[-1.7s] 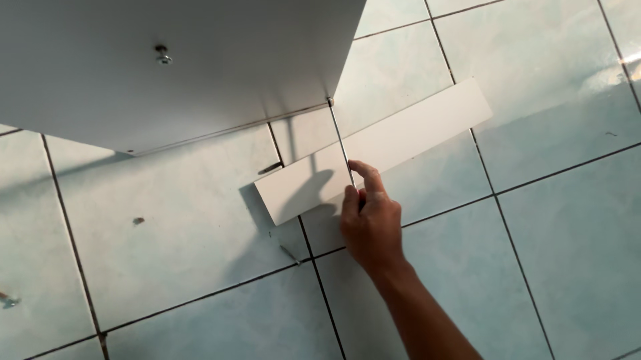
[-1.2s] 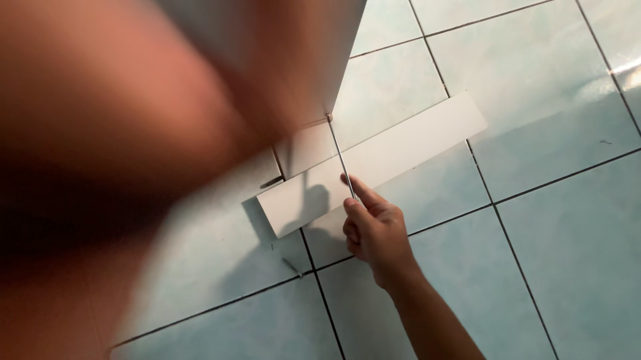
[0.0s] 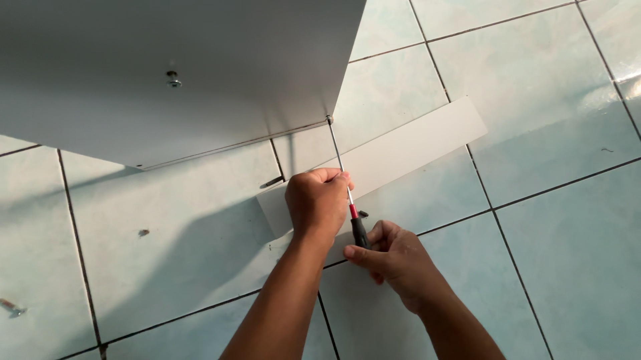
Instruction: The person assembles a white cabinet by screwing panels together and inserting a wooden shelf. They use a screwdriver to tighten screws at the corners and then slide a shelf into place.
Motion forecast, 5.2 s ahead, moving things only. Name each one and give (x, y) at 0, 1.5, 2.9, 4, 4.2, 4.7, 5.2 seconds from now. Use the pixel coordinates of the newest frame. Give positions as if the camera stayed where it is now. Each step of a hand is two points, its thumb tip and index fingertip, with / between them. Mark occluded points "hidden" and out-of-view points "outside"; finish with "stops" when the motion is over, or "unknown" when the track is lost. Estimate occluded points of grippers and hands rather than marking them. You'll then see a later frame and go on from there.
screwdriver with red and black handle: (350, 193) (427, 235) (406, 224) stops
white chipboard cabinet: (180, 70) (180, 70) outside outside (4, 156) (48, 125) (84, 111)
narrow white rail with wood edge: hidden hidden (193, 139) (212, 155) (208, 154) (203, 190) (194, 193)
left hand: (343, 174)/(347, 179) (321, 143)/(324, 93) (76, 310)/(96, 269) (70, 283)/(64, 288) (96, 293)/(62, 290) (79, 301)/(58, 311) (262, 134)/(253, 126)
right hand: (350, 245)/(360, 245) (410, 271)/(447, 301) (129, 233)/(135, 218) (170, 226)/(171, 214) (201, 181)/(199, 160) (193, 204)/(197, 188) (280, 53)/(296, 54)

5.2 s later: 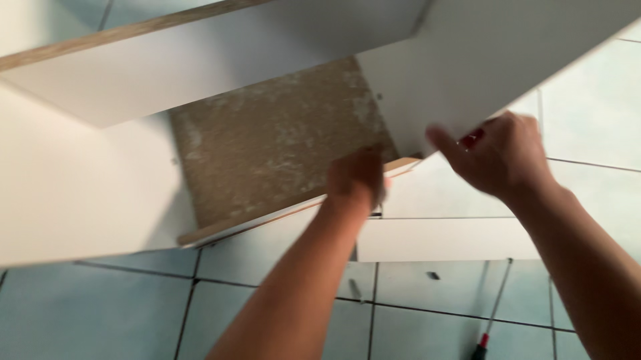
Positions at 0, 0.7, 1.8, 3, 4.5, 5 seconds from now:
white chipboard cabinet: (270, 115) (287, 114) (294, 113) (266, 114) (256, 113) (278, 97)
narrow white rail with wood edge: (301, 202) (296, 205) (299, 203) (286, 205) stops
left hand: (381, 180)/(373, 169) (372, 184)/(363, 181) (366, 186)/(358, 184) (267, 267)/(261, 261) (173, 223)/(189, 254) (160, 188)/(165, 215)
right hand: (444, 133)/(454, 137) (444, 126)/(444, 120) (445, 130)/(443, 125) (371, 206)/(383, 204) (435, 202)/(440, 174) (414, 213)/(414, 181)

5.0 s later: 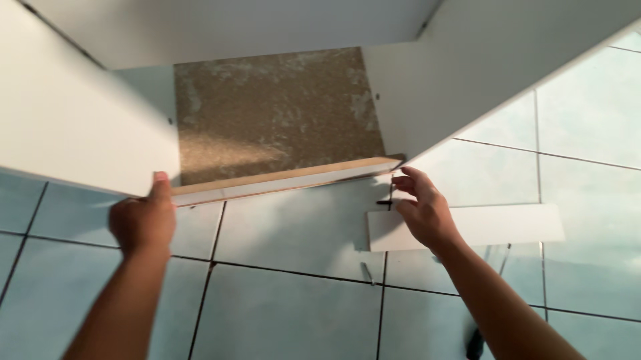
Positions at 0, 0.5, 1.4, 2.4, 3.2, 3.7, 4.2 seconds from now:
screwdriver with red and black handle: (500, 273) (500, 273) (478, 273) (383, 239) (380, 240) stops
white chipboard cabinet: (275, 90) (267, 80) (292, 94) (230, 119) stops
narrow white rail with wood edge: (285, 180) (285, 180) (272, 176) (189, 171) stops
left hand: (163, 174)/(167, 201) (140, 149)/(139, 176) (393, 160)/(388, 152) (290, 241)/(283, 224) (323, 243)/(305, 209) stops
right hand: (406, 200)/(406, 171) (496, 289)/(507, 290) (482, 298)/(485, 290) (398, 247)/(396, 245) (400, 245)/(402, 242) (403, 242)/(404, 238) (403, 240)/(405, 238)

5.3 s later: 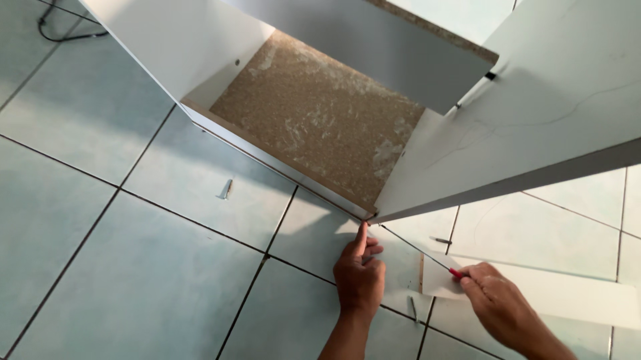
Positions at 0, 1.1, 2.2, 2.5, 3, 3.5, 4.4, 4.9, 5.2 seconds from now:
screwdriver with red and black handle: (441, 263) (438, 263) (516, 210) (479, 248) outside (640, 119) (589, 198) (440, 227) (355, 190)
white chipboard cabinet: (330, 95) (330, 95) (356, 84) (356, 93) (351, 99) (342, 100) (405, 95) (374, 91) (341, 84)
narrow white rail with wood edge: (275, 164) (275, 164) (311, 164) (295, 166) (287, 161) (280, 164) hidden hidden hidden
left hand: (373, 262)/(366, 224) (375, 265)/(368, 222) (170, 24)/(162, 30) (173, 34)/(153, 30) (411, 240)/(401, 208) (390, 236)/(394, 207) (287, 152)/(278, 157) (243, 103)/(250, 113) (289, 204)/(286, 189)
right hand: (459, 277)/(460, 282) (457, 287)/(467, 285) (458, 190)/(468, 208) (420, 228)/(438, 248) (603, 109)/(586, 95) (542, 44)/(521, 45) (550, 179)/(533, 203) (367, 223)/(370, 227) (324, 208)/(322, 201)

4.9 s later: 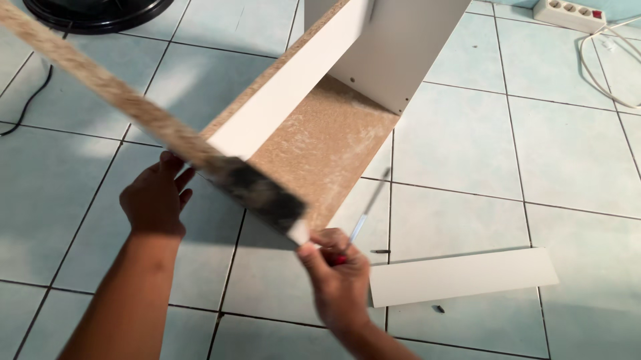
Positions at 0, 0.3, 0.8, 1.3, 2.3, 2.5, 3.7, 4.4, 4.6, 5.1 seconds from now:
screwdriver with red and black handle: (356, 230) (283, 218) (467, 58) (470, 102) (314, 321) (330, 327) stops
white chipboard cabinet: (285, 125) (256, 125) (256, 135) (264, 142) (272, 149) stops
flat white plank: (464, 277) (464, 277) (464, 277) (464, 277) (464, 277) (464, 277) (402, 291) (358, 239) (339, 234) (338, 223)
left hand: (166, 163)/(176, 169) (236, 245)/(230, 231) (262, 242)/(258, 244) (239, 248)/(229, 239) (255, 302)/(248, 289) (279, 314)/(273, 297) (318, 282)/(312, 273) (246, 272)/(240, 265) (232, 271)/(227, 269) (242, 271)/(231, 258)
right hand: (302, 244)/(306, 246) (262, 240)/(260, 235) (438, 37)/(442, 46) (449, 104)/(455, 108) (330, 334)/(330, 327) (379, 308)/(371, 289) (429, 297)/(437, 292) (370, 237)/(368, 232) (351, 232)/(348, 225) (352, 221)/(349, 214)

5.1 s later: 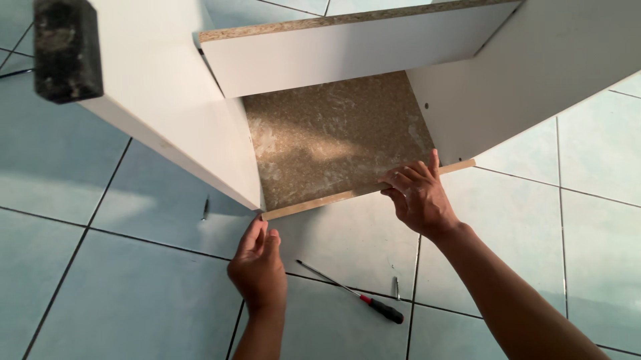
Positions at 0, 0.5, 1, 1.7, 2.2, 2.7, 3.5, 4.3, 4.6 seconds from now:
flat white plank: (368, 190) (370, 184) (373, 190) (493, 213) (479, 220) (426, 230) (427, 221) (425, 216) (424, 215)
left hand: (272, 230)/(260, 217) (277, 229)/(260, 211) (279, 218)/(252, 208) (268, 205)/(262, 216) (301, 219)/(284, 218) (328, 244)/(323, 225) (368, 263)/(347, 237) (268, 217)/(252, 209) (264, 209)/(258, 203)
right hand: (386, 189)/(384, 182) (388, 185)/(387, 176) (388, 188)/(387, 181) (512, 223)/(509, 213) (509, 226)/(510, 220) (445, 240)/(465, 205) (439, 226)/(463, 192) (434, 225)/(450, 196) (431, 225)/(449, 195)

